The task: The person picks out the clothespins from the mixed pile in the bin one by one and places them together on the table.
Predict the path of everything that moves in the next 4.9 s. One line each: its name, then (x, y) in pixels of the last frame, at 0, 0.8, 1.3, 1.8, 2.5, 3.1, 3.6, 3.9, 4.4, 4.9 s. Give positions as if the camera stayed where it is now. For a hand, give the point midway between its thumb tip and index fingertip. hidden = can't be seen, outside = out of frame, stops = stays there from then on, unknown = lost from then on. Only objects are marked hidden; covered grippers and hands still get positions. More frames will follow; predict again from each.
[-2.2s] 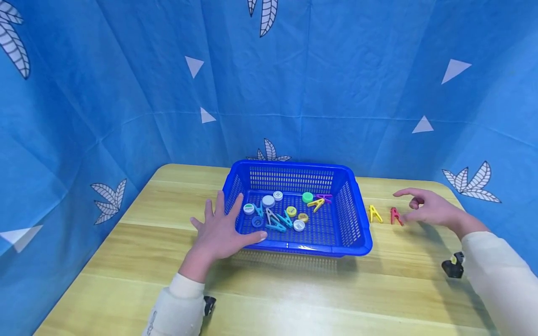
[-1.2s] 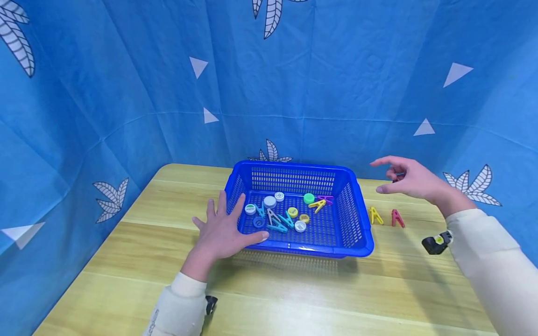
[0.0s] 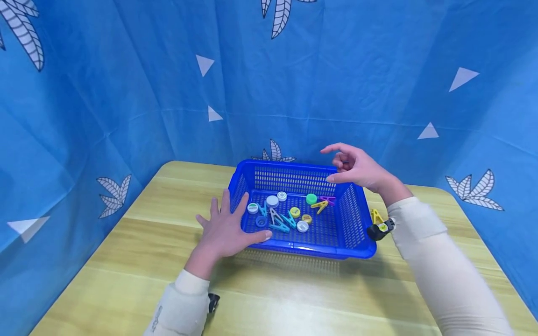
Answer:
turquoise clothespin: (289, 220) (289, 220) (289, 220) (289, 220) (289, 220) (288, 220) (288, 219) (287, 217) (286, 212) (287, 206)
right hand: (326, 166) (301, 187) (295, 197) (292, 208) (293, 218) (292, 221) (292, 220) (292, 218) (289, 213) (292, 207)

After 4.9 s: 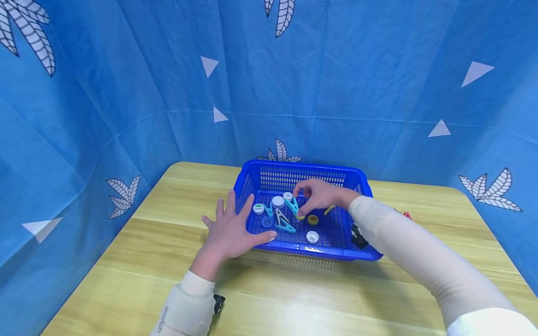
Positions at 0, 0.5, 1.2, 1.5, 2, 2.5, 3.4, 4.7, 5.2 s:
turquoise clothespin: (293, 206) (298, 194) (314, 182) (327, 179) (351, 178) (366, 178) (404, 193) (432, 224) (428, 221)
right hand: (297, 207) (303, 196) (319, 184) (331, 181) (354, 181) (371, 181) (406, 197) (431, 227) (434, 231)

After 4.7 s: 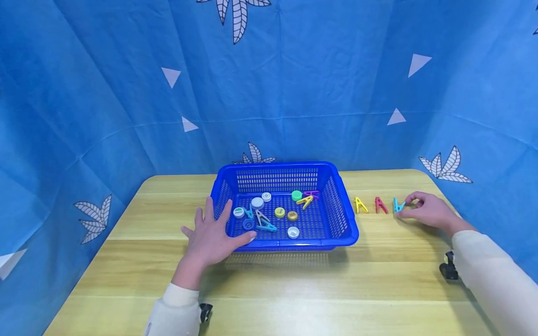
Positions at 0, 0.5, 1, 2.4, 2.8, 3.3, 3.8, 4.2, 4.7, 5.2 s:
right hand: (400, 209) (402, 212) (400, 208) (398, 210) (398, 191) (382, 171) (355, 158) (337, 153) (310, 156) (287, 165)

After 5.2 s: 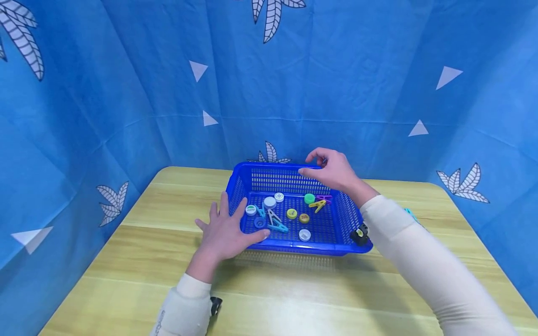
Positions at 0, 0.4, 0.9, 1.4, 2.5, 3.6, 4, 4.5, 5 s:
right hand: (305, 167) (289, 170) (279, 179) (275, 197) (272, 216) (271, 218) (270, 215) (269, 213) (269, 210)

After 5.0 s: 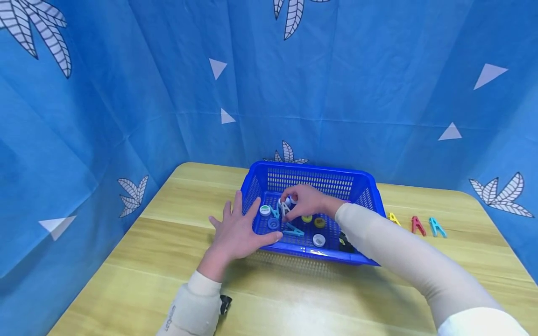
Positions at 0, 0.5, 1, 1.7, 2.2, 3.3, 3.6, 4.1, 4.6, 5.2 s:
white clothespin: (284, 209) (291, 199) (302, 189) (320, 187) (345, 191) (392, 206) (398, 213) (403, 235) (404, 245) (404, 248)
right hand: (284, 212) (288, 201) (299, 190) (317, 188) (341, 191) (389, 205) (394, 212) (399, 235) (398, 246) (396, 250)

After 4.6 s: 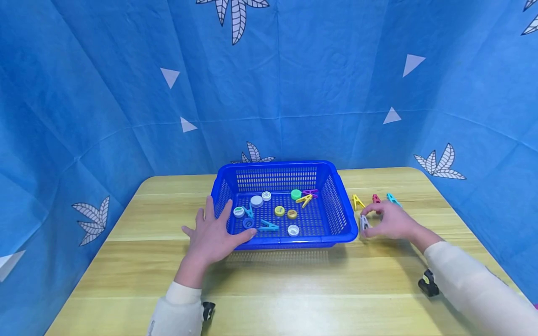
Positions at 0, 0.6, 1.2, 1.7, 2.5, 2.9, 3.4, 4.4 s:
right hand: (361, 224) (361, 228) (363, 215) (361, 194) (328, 180) (316, 177) (300, 177) (273, 184)

